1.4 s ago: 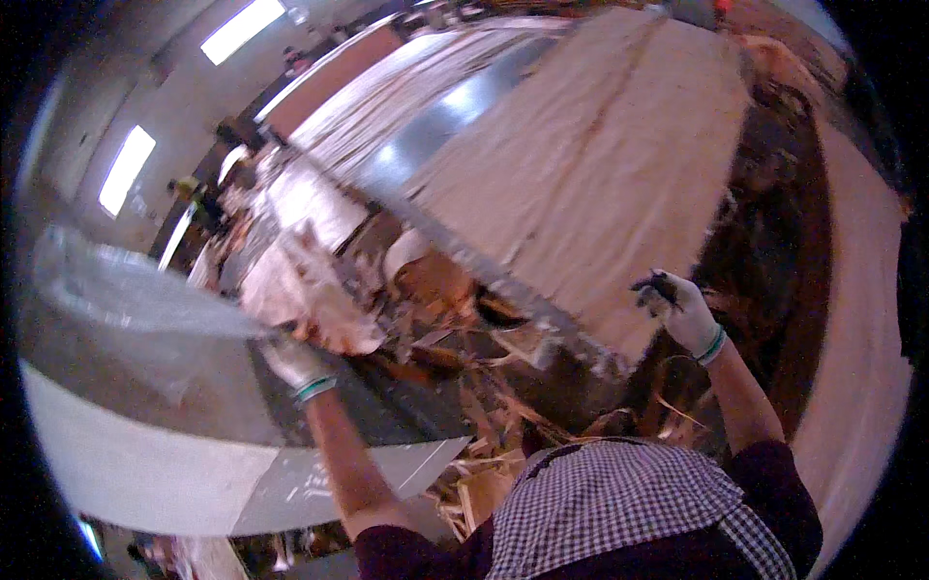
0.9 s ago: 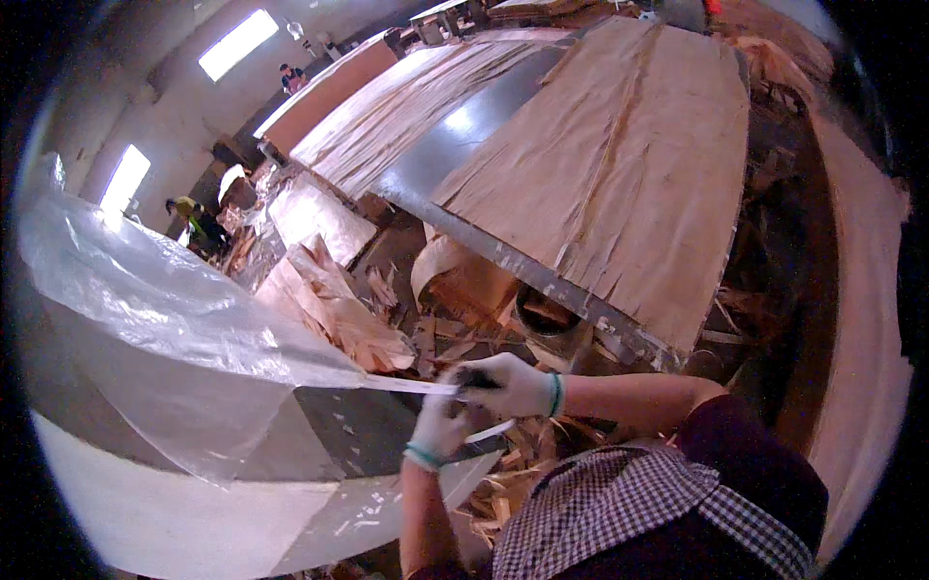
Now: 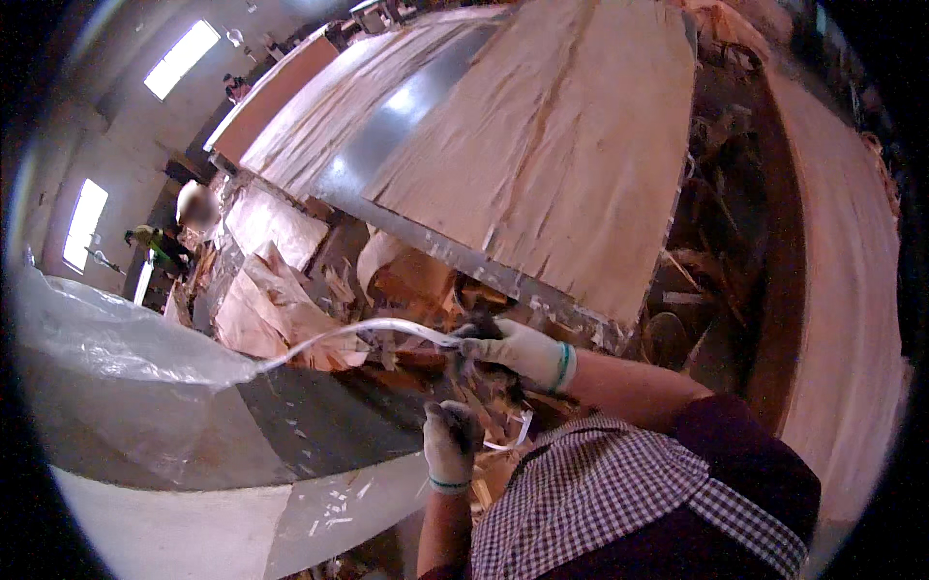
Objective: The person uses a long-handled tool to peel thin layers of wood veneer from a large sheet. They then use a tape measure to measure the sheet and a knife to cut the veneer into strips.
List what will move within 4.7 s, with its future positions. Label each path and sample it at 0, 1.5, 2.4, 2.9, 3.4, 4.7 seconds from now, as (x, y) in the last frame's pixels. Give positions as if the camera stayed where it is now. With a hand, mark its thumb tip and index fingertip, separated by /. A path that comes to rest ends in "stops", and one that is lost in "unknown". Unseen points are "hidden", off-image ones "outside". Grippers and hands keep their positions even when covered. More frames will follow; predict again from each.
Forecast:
dark-handled knife: (476, 333) hidden (571, 374) (554, 341) (575, 344) (608, 298)
long white tape strip: (443, 339) (605, 445) hidden hidden hidden (483, 256)
left hand: (422, 406)/(473, 415) (505, 328)/(496, 305) (495, 244)/(485, 230) (503, 222)/(494, 213) (504, 236)/(494, 225) (388, 209)/(387, 208)
right hand: (472, 359)/(462, 359) (713, 537)/(724, 539) (570, 384)/(570, 368) (549, 347)/(556, 338) (567, 349)/(573, 340) (595, 304)/(596, 304)

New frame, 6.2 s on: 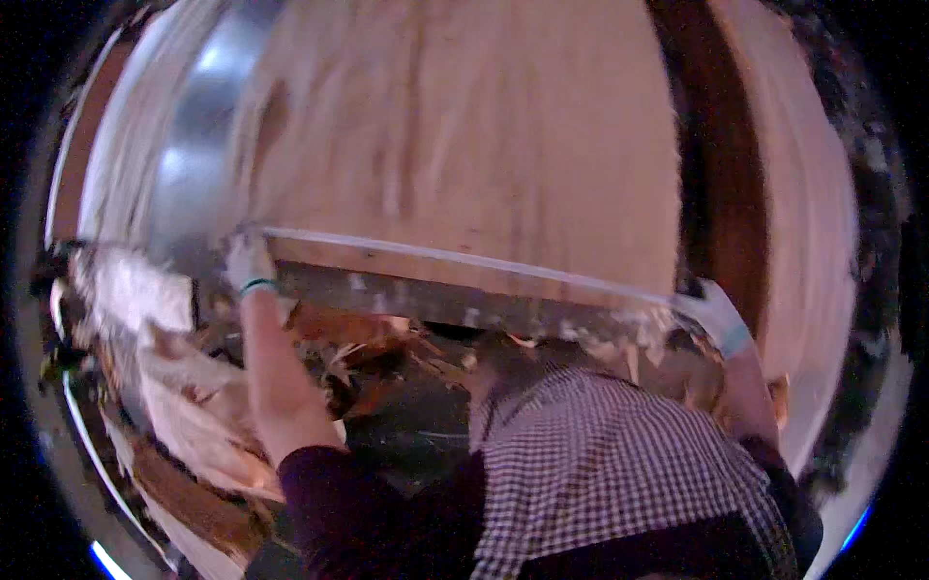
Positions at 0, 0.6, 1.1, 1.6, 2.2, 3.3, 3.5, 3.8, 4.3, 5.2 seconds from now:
dark-handled knife: (688, 297) (660, 303) (682, 309) (707, 309) (531, 178) (603, 406) (560, 491) outside (537, 533) (668, 403)
long white tape strip: (472, 260) (513, 278) (539, 284) (505, 277) stops
short white tape strip: hidden hidden hidden hidden hidden outside outside outside (509, 570) (418, 333)
left hand: (278, 230)/(263, 225) (426, 210)/(392, 175) (643, 321)/(657, 281) (649, 330)/(659, 300) (535, 228)/(516, 182) outside outside outside/(400, 571) (487, 555)/(484, 527) (475, 364)/(454, 336)
right hand: (697, 322)/(696, 312) (650, 315)/(666, 313) (676, 319)/(680, 318) (694, 316)/(691, 316) (532, 199)/(544, 194) (601, 416)/(584, 406) (573, 499)/(545, 495) outside (541, 554)/(528, 538) (498, 319)/(500, 311)

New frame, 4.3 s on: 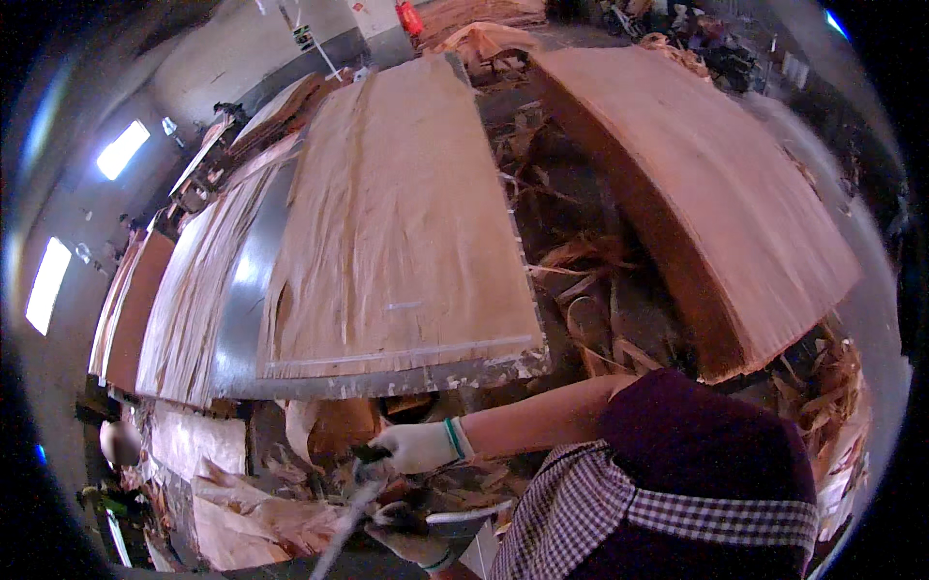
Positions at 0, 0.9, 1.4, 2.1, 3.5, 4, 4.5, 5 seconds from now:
dark-handled knife: (370, 454) (587, 405) (642, 383) (588, 204) (429, 210) (421, 198) (420, 202) (426, 223)
short white tape strip: (363, 500) (364, 407) (596, 398) (583, 207) (434, 216) (424, 195) (427, 201) (405, 227)
left hand: (383, 527)/(377, 498) (414, 428)/(389, 407) (469, 428)/(457, 424) (583, 251)/(579, 234) (402, 233)/(387, 233) (414, 216)/(392, 208) (416, 217)/(397, 216) (412, 248)/(393, 249)
right hand: (376, 475)/(378, 473) (430, 398)/(442, 399) (631, 390)/(644, 388) (592, 213)/(587, 213) (419, 218)/(424, 220) (409, 204)/(413, 206) (410, 209)/(415, 212) (417, 230)/(423, 234)

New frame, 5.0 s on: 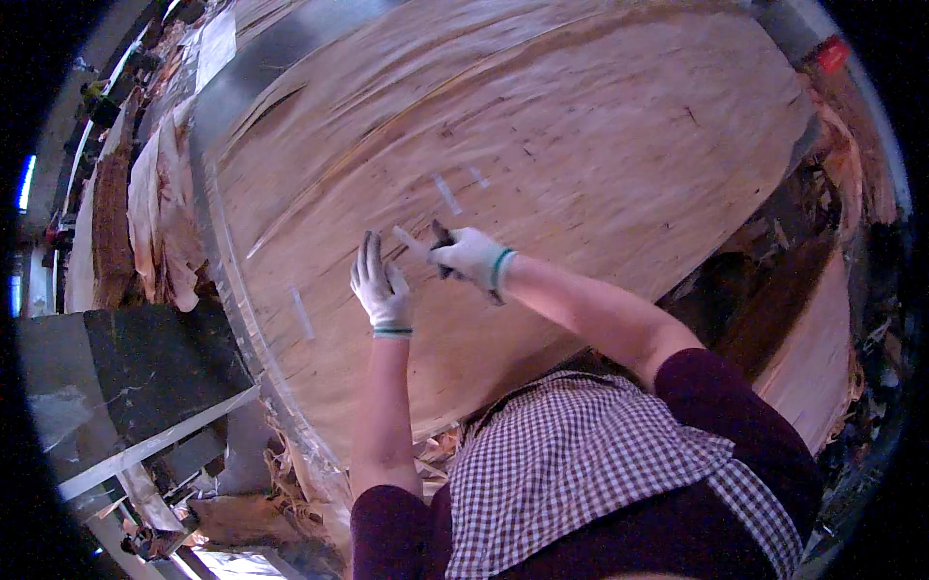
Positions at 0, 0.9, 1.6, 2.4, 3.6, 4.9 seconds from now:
dark-handled knife: (459, 257) (539, 213) (704, 343) (793, 290) (793, 104) (835, 155)
short white tape strip: (415, 245) (515, 209) (696, 332) (787, 280) (782, 83) hidden
left hand: (403, 259)/(386, 231) (347, 245)/(342, 227) (558, 232)/(557, 201) (783, 164)/(784, 154) (781, 100)/(776, 88) (823, 116)/(821, 112)
right hand: (433, 254)/(437, 261) (524, 222)/(527, 215) (703, 336)/(696, 337) (792, 287)/(789, 290) (787, 92)/(786, 96) (836, 154)/(833, 156)

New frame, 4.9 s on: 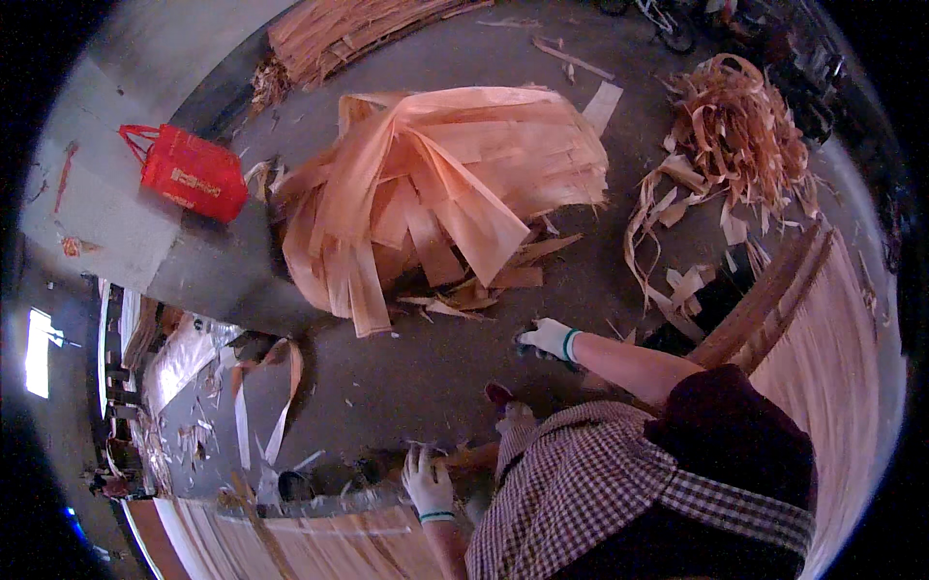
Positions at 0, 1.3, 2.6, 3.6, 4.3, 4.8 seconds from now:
dark-handled knife: (524, 339) (460, 148) (468, 125) hidden outside (494, 576)
long orange veneer strip: (457, 196) (457, 196) (453, 207) (306, 139) (427, 576) (445, 570)
left hand: (440, 460)/(427, 444) (446, 300)/(437, 303) (469, 301)/(460, 302) (550, 420)/(539, 422) (636, 513)/(633, 515) outside
right hand: (523, 340)/(528, 342) (460, 150)/(454, 151) (452, 114)/(446, 119) (179, 93)/(168, 90) outside outside

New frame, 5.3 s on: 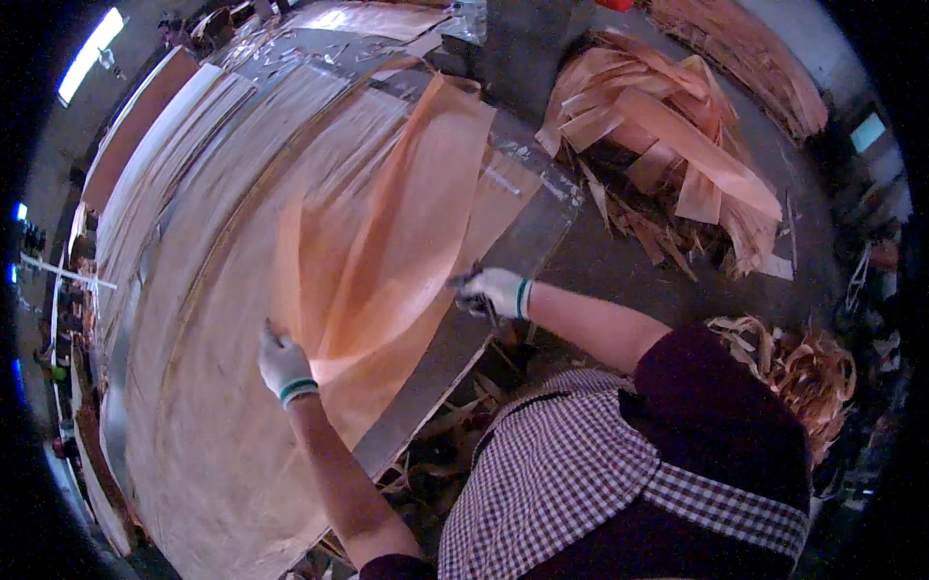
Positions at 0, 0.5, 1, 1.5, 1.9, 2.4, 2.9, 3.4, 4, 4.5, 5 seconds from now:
dark-handled knife: (483, 296) (454, 255) (475, 323) (471, 268) (497, 313) (492, 322) (478, 332) (462, 352) (474, 341) (490, 376) (376, 440)
long orange veneer strip: (380, 275) (355, 353) (397, 350) (381, 361) (382, 368) (398, 362) (399, 343) (395, 341) (398, 335) (371, 377) (371, 377)
left hand: (280, 339)/(265, 322) (267, 483)/(262, 476) (308, 484)/(305, 483) (278, 495)/(270, 498) (317, 500)/(311, 514) (353, 495)/(346, 496) (371, 462)/(362, 469) (358, 459)/(354, 469) (372, 448)/(372, 450) (402, 487)/(395, 488) (381, 484)/(357, 490)
right hand: (461, 292)/(451, 289) (448, 268)/(438, 250) (470, 337)/(465, 332) (472, 285)/(462, 274) (488, 320)/(482, 316) (487, 329)/(482, 326) (476, 343)/(463, 337) (459, 361)/(458, 363) (471, 349)/(463, 346) (509, 381)/(493, 373) (385, 438)/(383, 426)

